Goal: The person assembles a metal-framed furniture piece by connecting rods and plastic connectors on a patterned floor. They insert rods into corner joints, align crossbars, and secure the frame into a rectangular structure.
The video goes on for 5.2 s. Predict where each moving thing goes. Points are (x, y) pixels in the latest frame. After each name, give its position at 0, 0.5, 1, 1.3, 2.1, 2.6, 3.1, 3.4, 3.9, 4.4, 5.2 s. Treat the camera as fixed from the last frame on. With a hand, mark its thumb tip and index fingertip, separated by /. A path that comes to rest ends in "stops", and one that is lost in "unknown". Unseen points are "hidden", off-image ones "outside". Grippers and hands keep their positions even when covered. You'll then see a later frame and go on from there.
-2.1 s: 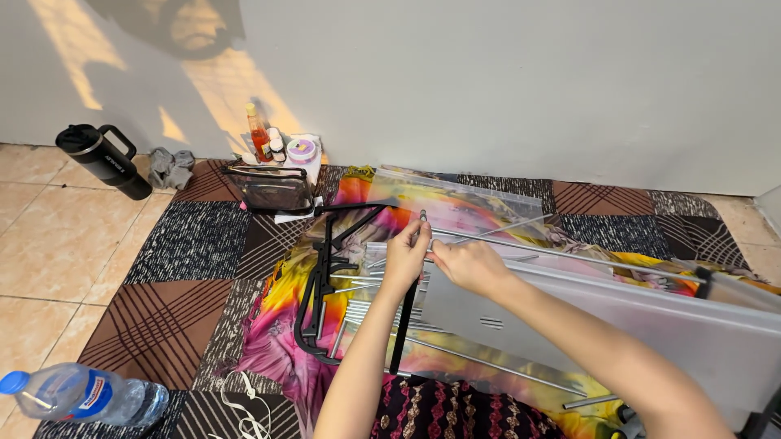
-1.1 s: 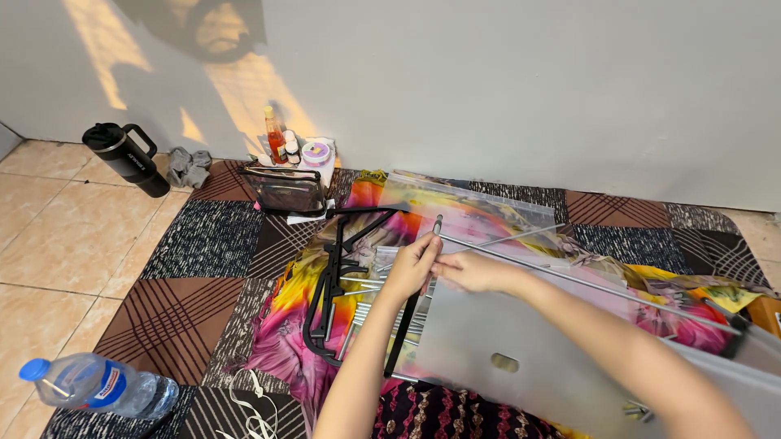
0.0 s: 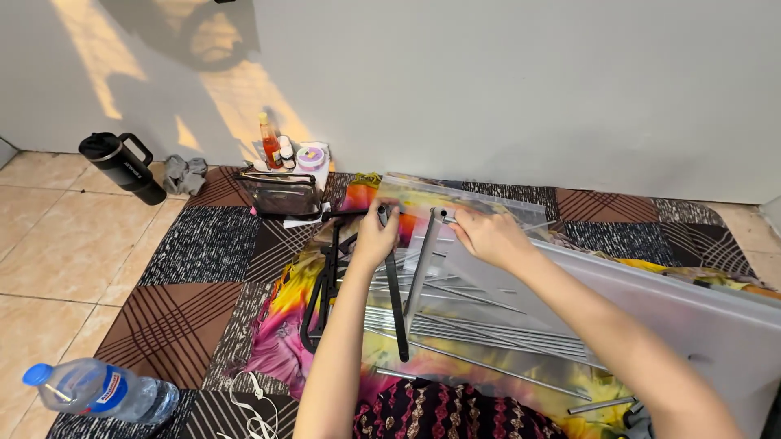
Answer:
black plastic connector bar: (394, 290) (384, 291) (383, 308) (386, 304) (381, 296) (375, 260) (451, 251) stops
long translucent plastic panel: (616, 305) (616, 294) (605, 301) (585, 294) (536, 258) (515, 258) (528, 258) (526, 266) (520, 260) (516, 275) (503, 285)
metal rod rack frame with end panels: (586, 317) (587, 313) (565, 318) (556, 313) (542, 299) (510, 301) (515, 297) (514, 305) (509, 307) (511, 307) (521, 315)
left hand: (393, 213)/(389, 206) (365, 211)/(348, 203) (366, 233)/(357, 222) (368, 229)/(344, 220) (395, 292)/(361, 282) (368, 276)/(354, 252) (461, 230)/(457, 208) (432, 228)/(436, 220) (421, 216)/(417, 213) (461, 236)/(443, 233) (504, 253)/(486, 242)
right hand: (453, 226)/(463, 220) (460, 223)/(462, 213) (434, 270)/(441, 259) (431, 288)/(432, 275) (489, 247)/(487, 223) (659, 270)/(687, 258) (684, 301)/(696, 304) (680, 305)/(696, 303) (680, 308)/(684, 311) (689, 315)/(701, 315) (664, 274)/(668, 254)

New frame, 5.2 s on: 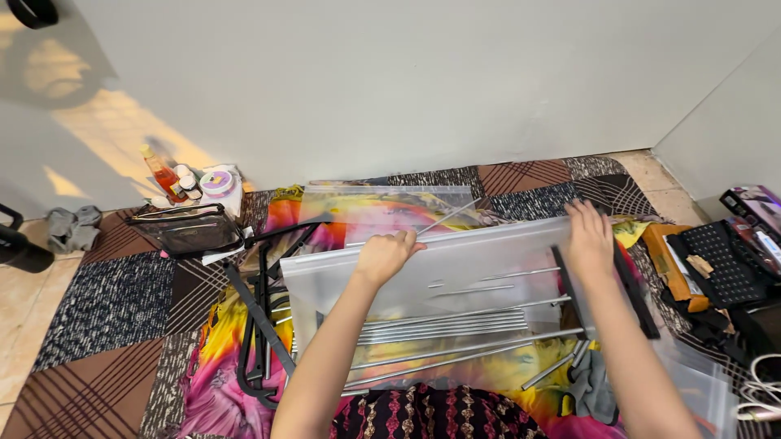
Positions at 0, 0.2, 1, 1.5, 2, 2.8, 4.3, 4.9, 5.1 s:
long translucent plastic panel: (430, 278) (419, 283) (398, 281) (359, 271) (315, 264) (253, 285) (425, 277) (364, 318) (365, 305)
metal rod rack frame with end panels: (451, 305) (451, 307) (459, 304) (468, 297) (476, 296) (495, 285) (512, 252) stops
left hand: (421, 248)/(403, 240) (409, 250)/(389, 244) (427, 241)/(404, 243) (410, 223)/(391, 225) (389, 217)/(371, 223) (359, 213)/(343, 225) (312, 247)/(286, 243) (328, 275)/(317, 264) (289, 296)/(244, 301)
right hand: (572, 233)/(572, 213) (572, 223)/(563, 213) (546, 230)/(541, 220) (517, 232)/(518, 220) (533, 230)/(533, 217) (490, 227)/(490, 214) (602, 183)/(609, 183) (517, 243)/(517, 235) (494, 270)/(492, 266)

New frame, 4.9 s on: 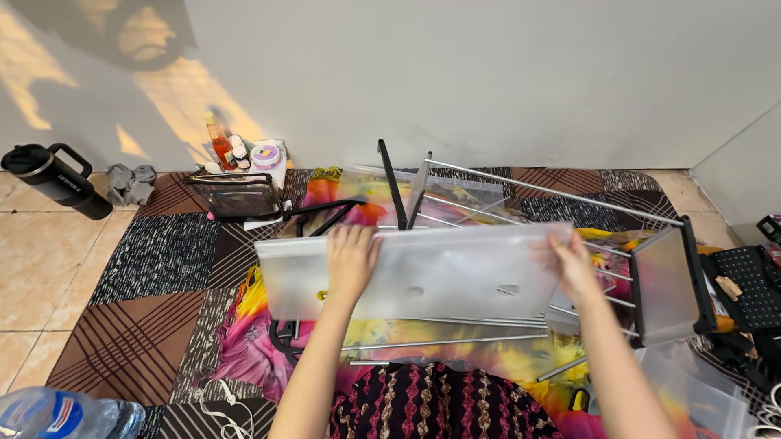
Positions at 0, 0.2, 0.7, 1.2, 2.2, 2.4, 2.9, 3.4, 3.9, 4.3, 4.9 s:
black plastic connector bar: (392, 185) (392, 185) (392, 185) (392, 185) (400, 184) (399, 183) (348, 225) (409, 271) (466, 216) (452, 202) (429, 196)
long translucent plastic panel: (415, 274) (407, 272) (392, 312) (425, 315) stops
left hand: (380, 238)/(371, 226) (333, 259)/(295, 256) (306, 302)/(301, 301) (347, 294)/(311, 318) (418, 234)/(399, 209) (397, 249)/(402, 218) (355, 240)/(346, 213) (418, 278)/(405, 279) (414, 246)/(411, 243) (419, 216)/(415, 210) (425, 244)/(406, 221)
right hand: (554, 237)/(554, 230) (525, 264)/(523, 261) (494, 314)/(491, 305) (514, 297)/(521, 289) (458, 233)/(446, 220) (407, 214)/(414, 200) (397, 234)/(382, 222) (415, 223)/(414, 227) (435, 232)/(426, 228) (443, 231)/(441, 213) (425, 211)/(428, 202)

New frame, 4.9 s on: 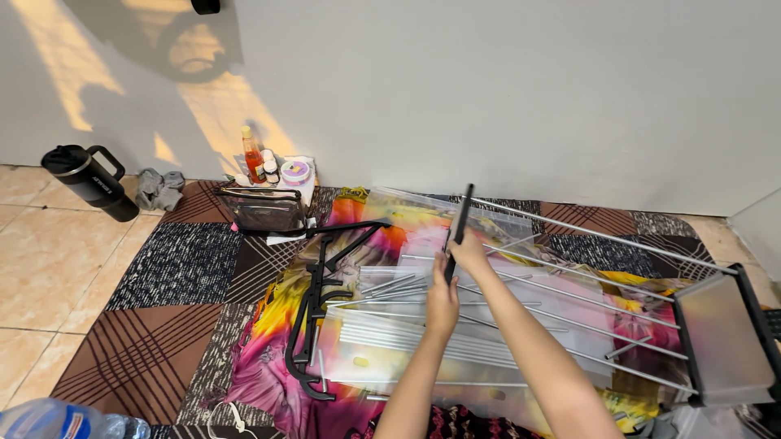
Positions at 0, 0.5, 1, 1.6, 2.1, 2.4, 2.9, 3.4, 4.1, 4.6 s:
black plastic connector bar: (460, 229) (376, 253) (432, 316) (520, 375) (537, 279) (522, 251) (475, 218) (469, 222) (466, 222) (448, 223)
left hand: (453, 279)/(436, 254) (425, 316)/(411, 292) (392, 327)/(401, 315) (486, 339)/(486, 316) (511, 286)/(492, 280) (500, 267)/(481, 266) (466, 227)/(445, 219) (475, 258)/(457, 238) (467, 261)/(455, 240) (448, 286)/(448, 274)
right hand: (452, 242)/(456, 233) (403, 272)/(389, 251) (417, 349)/(410, 342) (529, 363)/(502, 353) (560, 315)/(558, 291) (513, 284)/(527, 256) (477, 237)/(479, 217) (489, 235)/(484, 211) (492, 217)/(500, 215) (442, 266)/(455, 257)

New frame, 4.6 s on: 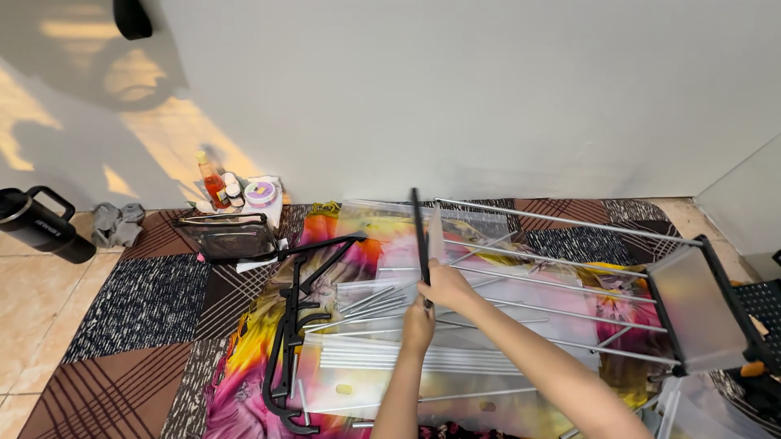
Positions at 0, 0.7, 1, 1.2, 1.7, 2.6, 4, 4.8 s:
black plastic connector bar: (421, 238) (379, 265) (383, 269) (371, 293) (435, 371) (480, 370) (434, 248) (400, 321)
left hand: (430, 302)/(428, 289) (390, 309)/(357, 281) (383, 282)/(358, 253) (378, 299)/(351, 295) (431, 369)/(422, 381) (427, 319)/(425, 297) (435, 270)/(429, 269) (410, 328)/(391, 330)
right hand: (420, 284)/(432, 273) (444, 269)/(438, 255) (439, 282)/(439, 267) (436, 278)/(446, 271) (445, 287)/(445, 262) (432, 335)/(435, 311) (510, 345)/(520, 343) (507, 342)/(518, 343)

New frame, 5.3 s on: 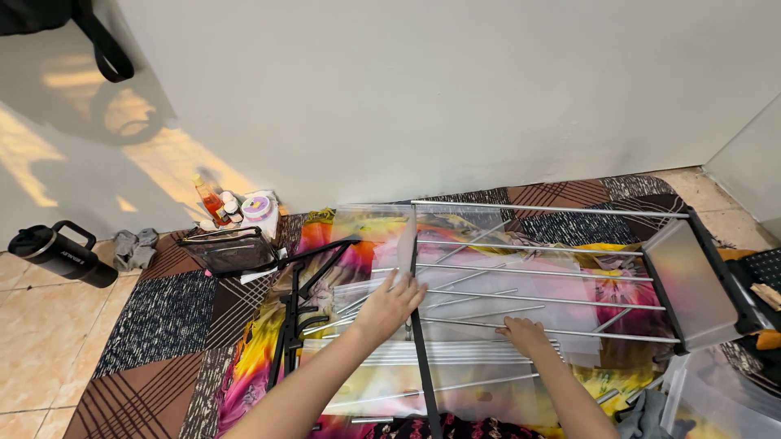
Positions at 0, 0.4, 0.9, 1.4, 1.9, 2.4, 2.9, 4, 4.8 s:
black plastic connector bar: (425, 372) (482, 296) (385, 164) (467, 227) (483, 263) (371, 284) (310, 343) stops
left hand: (404, 305)/(420, 284) (419, 300)/(409, 288) (389, 216)/(372, 229) (428, 253)/(421, 259) (425, 281)/(418, 267) (296, 308)/(290, 285) (259, 368)/(251, 379) (390, 303)/(376, 289) (407, 321)/(406, 308)
right hand: (494, 329)/(507, 326) (493, 329)/(505, 327) (493, 329)/(506, 327) (497, 305)/(497, 297) (559, 245)/(559, 226) (458, 276)/(468, 250) (361, 311)/(362, 301) (494, 327)/(492, 311) (515, 368)/(501, 328)

